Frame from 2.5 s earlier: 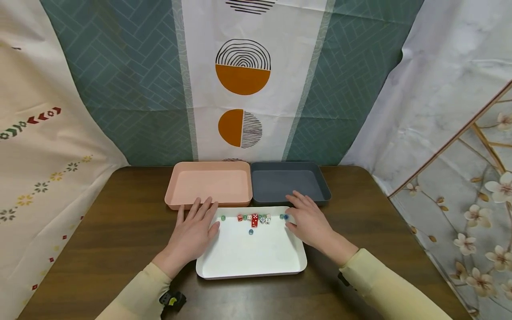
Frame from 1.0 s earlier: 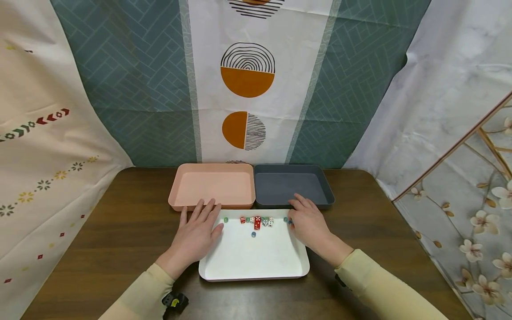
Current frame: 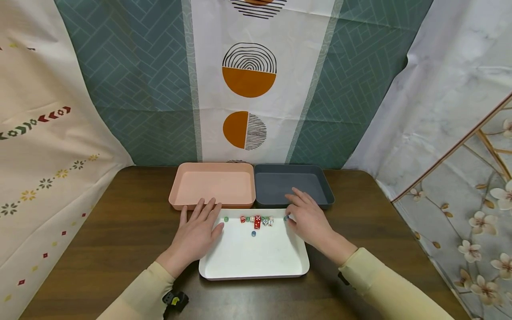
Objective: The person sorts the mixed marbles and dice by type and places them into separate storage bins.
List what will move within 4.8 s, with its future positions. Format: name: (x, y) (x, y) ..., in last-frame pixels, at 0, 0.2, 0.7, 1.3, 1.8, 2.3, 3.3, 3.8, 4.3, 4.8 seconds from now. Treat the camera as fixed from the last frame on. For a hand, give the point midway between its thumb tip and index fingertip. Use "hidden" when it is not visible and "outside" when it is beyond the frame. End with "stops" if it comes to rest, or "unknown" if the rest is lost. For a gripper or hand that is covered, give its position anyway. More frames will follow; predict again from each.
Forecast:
blue glass marble: (288, 218) (287, 215) (285, 207) (282, 197) (279, 194) (276, 191) (265, 189) (261, 190) stops
right hand: (287, 219) (285, 217) (285, 209) (281, 200) (278, 197) (274, 194) (264, 192) (260, 192) stops

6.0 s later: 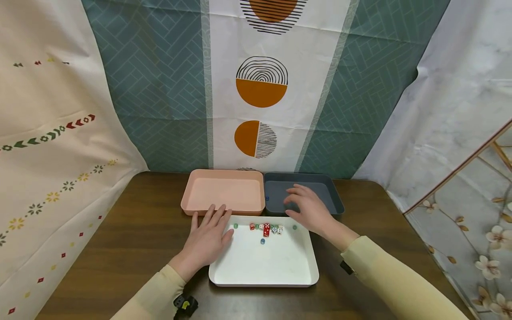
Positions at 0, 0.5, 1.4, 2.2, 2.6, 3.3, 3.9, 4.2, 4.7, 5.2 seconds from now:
green glass marble: (294, 227) (294, 227) (294, 227) (294, 227) (294, 227) (292, 227) (292, 228) (290, 224) (289, 216) (289, 210)
right hand: (284, 209) (289, 218) (295, 229) (296, 232) (295, 232) (291, 231) (291, 231) (289, 227) (288, 219) (287, 213)

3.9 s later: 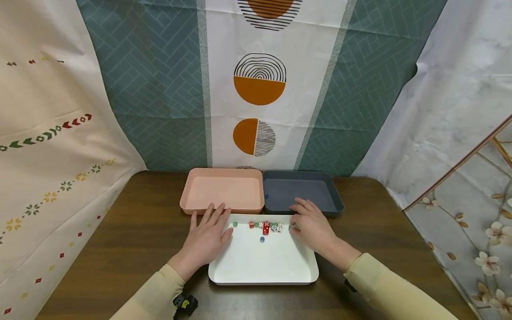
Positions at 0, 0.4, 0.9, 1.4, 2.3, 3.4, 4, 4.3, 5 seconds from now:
green glass marble: (291, 226) (289, 223) (288, 214) (288, 209) (283, 200) (275, 197) (271, 196) stops
right hand: (290, 229) (288, 225) (287, 217) (287, 211) (282, 203) (274, 200) (271, 198) stops

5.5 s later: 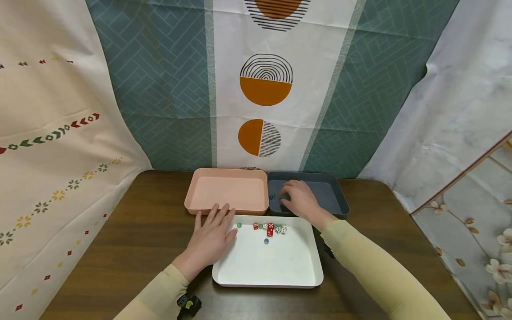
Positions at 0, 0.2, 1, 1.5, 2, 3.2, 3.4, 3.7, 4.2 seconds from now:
right hand: (279, 200) (282, 202) (284, 216) (281, 225) (279, 226) (278, 228) (278, 228) stops

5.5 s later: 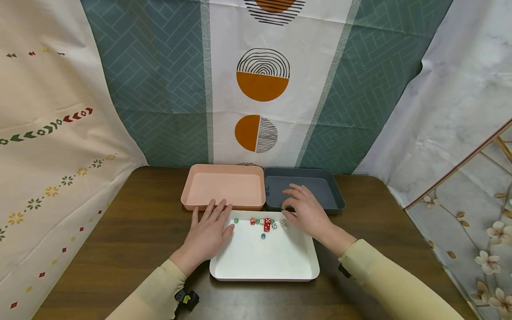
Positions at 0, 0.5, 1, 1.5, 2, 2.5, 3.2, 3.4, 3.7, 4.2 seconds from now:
green glass marble: (282, 210) (283, 204) (284, 200) (284, 197) (280, 195) (276, 193) (273, 194) stops
right hand: (281, 212) (282, 207) (282, 203) (282, 199) (279, 197) (275, 195) (271, 195) stops

